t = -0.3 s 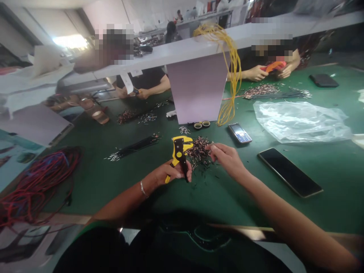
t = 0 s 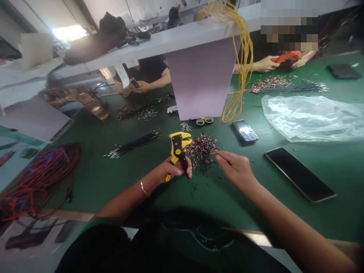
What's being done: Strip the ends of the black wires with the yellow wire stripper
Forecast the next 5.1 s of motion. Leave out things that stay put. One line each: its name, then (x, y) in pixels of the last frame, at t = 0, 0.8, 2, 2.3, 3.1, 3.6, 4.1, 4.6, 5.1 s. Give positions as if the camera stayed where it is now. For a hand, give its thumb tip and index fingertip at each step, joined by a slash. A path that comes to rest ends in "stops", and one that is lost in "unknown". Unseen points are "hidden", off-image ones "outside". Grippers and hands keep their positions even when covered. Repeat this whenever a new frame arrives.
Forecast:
yellow and black wire stripper: (178, 152) (180, 155) (181, 159) (180, 158) (178, 155) (177, 154) (179, 156) stops
small bunch of black wires: (213, 154) (205, 163) (204, 168) (203, 170) (203, 166) stops
left hand: (180, 175)/(190, 166) (185, 175)/(192, 166) (191, 175)/(192, 168) (190, 171)/(189, 169) (187, 171)/(190, 168) (184, 173)/(191, 164) (187, 175)/(191, 165) (189, 174)/(190, 166) (188, 168)/(181, 169)
right hand: (217, 156)/(211, 156) (212, 168)/(204, 167) (209, 175)/(207, 182) (208, 176)/(208, 183) (210, 170)/(205, 174) (212, 169)/(207, 172) (212, 171)/(205, 172) (212, 171)/(205, 171) (211, 171)/(205, 175)

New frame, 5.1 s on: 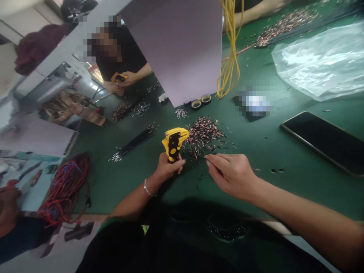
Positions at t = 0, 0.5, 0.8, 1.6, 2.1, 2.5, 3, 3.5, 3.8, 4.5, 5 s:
yellow and black wire stripper: (173, 150) (171, 149) (171, 154) (170, 155) (170, 156) (170, 156) (169, 156) (168, 151) (160, 147) (164, 147) (174, 153)
small bunch of black wires: (203, 158) (210, 149) (207, 148) (207, 149) (206, 150) (207, 150) (206, 150) (208, 149) (205, 148) (208, 151) (203, 156)
left hand: (186, 160)/(179, 162) (179, 169)/(185, 161) (172, 176)/(185, 170) (170, 179)/(186, 172) (173, 180)/(185, 173) (174, 179)/(184, 172) (177, 178)/(182, 173) (180, 168)/(179, 166) (172, 165)/(175, 161) (173, 169)/(181, 157) (183, 173)/(187, 160)
right hand: (209, 161)/(204, 165) (215, 151)/(207, 152) (215, 149)/(208, 151) (215, 149)/(208, 152) (214, 150)/(208, 153) (214, 150)/(208, 153) (214, 150)/(208, 153) (214, 149)/(208, 152) (214, 148)/(209, 151) (213, 153)/(206, 156) (210, 161)/(205, 164)

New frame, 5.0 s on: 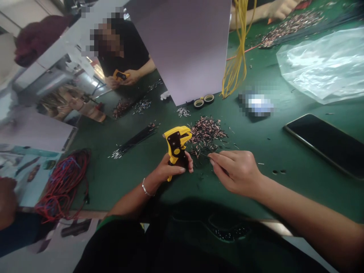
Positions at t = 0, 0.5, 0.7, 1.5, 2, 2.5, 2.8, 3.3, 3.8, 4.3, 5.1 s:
yellow and black wire stripper: (177, 152) (178, 153) (178, 153) (180, 150) (174, 152) (175, 154) (176, 156) (175, 156) (175, 154) (167, 146) (168, 145)
small bunch of black wires: (207, 155) (205, 159) (204, 160) (205, 162) (211, 152) (209, 153) (209, 153) (210, 153) (210, 153) (209, 150) (206, 163)
left hand: (186, 171)/(190, 159) (189, 170)/(190, 161) (189, 170)/(190, 162) (191, 163)/(186, 164) (176, 175)/(187, 170) (176, 178)/(188, 174) (177, 180)/(187, 175) (181, 178)/(185, 175) (186, 172)/(184, 170) (179, 165)/(180, 162) (181, 160)/(182, 157)
right hand: (214, 161)/(208, 164) (212, 165)/(210, 171) (211, 166)/(209, 173) (211, 166)/(206, 171) (219, 152)/(213, 156) (218, 154)/(211, 158) (217, 155)/(211, 159) (217, 154)/(211, 158) (217, 154)/(211, 158) (216, 151)/(210, 155) (210, 165)/(207, 172)

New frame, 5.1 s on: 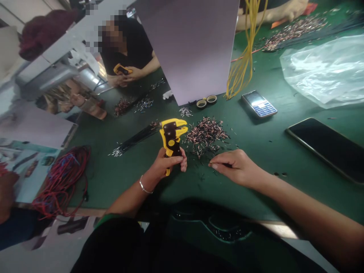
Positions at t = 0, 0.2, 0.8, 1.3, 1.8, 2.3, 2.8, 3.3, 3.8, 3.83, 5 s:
yellow and black wire stripper: (171, 143) (173, 146) (178, 144) (181, 148) (185, 151) (185, 152) (184, 153) (184, 154) (183, 153) (183, 152) (181, 157)
small bunch of black wires: (209, 163) (209, 163) (213, 155) (213, 154) (213, 157) (211, 159) (211, 160) (210, 162) (209, 164) (209, 163) (214, 152)
left hand: (184, 159)/(185, 156) (186, 161)/(185, 159) (187, 164)/(188, 157) (189, 168)/(192, 159) (193, 172)/(199, 160) (194, 172)/(197, 161) (194, 171)/(196, 161) (196, 171)/(195, 163) (196, 165)/(189, 166) (195, 165)/(189, 166) (179, 182)/(192, 175)
right hand: (212, 165)/(209, 172) (212, 165)/(209, 172) (218, 154)/(214, 160) (217, 154)/(217, 165) (219, 157)/(216, 168) (215, 161)/(212, 170) (216, 163)/(214, 173) (215, 164)/(214, 176) (213, 165)/(211, 176) (213, 165)/(210, 175) (218, 155)/(213, 160)

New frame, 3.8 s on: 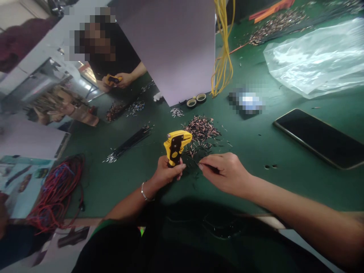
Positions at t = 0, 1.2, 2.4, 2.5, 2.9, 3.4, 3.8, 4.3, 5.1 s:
yellow and black wire stripper: (175, 154) (172, 159) (174, 162) (174, 162) (174, 163) (173, 162) (173, 161) (173, 156) (169, 154)
small bunch of black wires: (200, 163) (203, 152) (205, 155) (205, 155) (205, 155) (205, 155) (206, 154) (205, 153) (205, 151)
left hand: (188, 165)/(182, 167) (171, 184)/(185, 176) (174, 185)/(184, 179) (175, 185)/(184, 180) (176, 186)/(185, 180) (175, 184)/(184, 180) (177, 182)/(182, 179) (182, 174)/(178, 174) (174, 175)/(179, 170)
right hand: (204, 164)/(202, 174) (207, 154)/(204, 159) (207, 157)/(207, 163) (207, 157)/(207, 164) (208, 157)/(207, 164) (208, 158)/(207, 165) (208, 157)/(207, 164) (207, 156)/(205, 160) (207, 152)/(204, 156)

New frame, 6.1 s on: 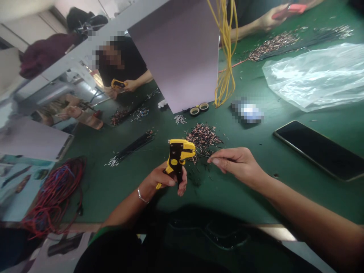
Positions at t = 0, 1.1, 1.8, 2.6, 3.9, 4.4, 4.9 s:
yellow and black wire stripper: (174, 162) (174, 163) (173, 162) (168, 152) (173, 154) (176, 155) (178, 159)
small bunch of black wires: (208, 158) (208, 158) (208, 158) (209, 156) (206, 168) (214, 156) (212, 160)
left hand: (174, 185)/(185, 181) (175, 184)/(183, 181) (178, 183)/(181, 181) (173, 173)/(179, 168) (184, 173)/(183, 166) (182, 176)/(189, 168) (184, 182)/(191, 168)
right hand: (211, 161)/(208, 164) (212, 161)/(208, 165) (212, 161)/(209, 165) (212, 158)/(208, 161) (208, 169)/(205, 176) (215, 157)/(212, 164) (214, 162)/(211, 171)

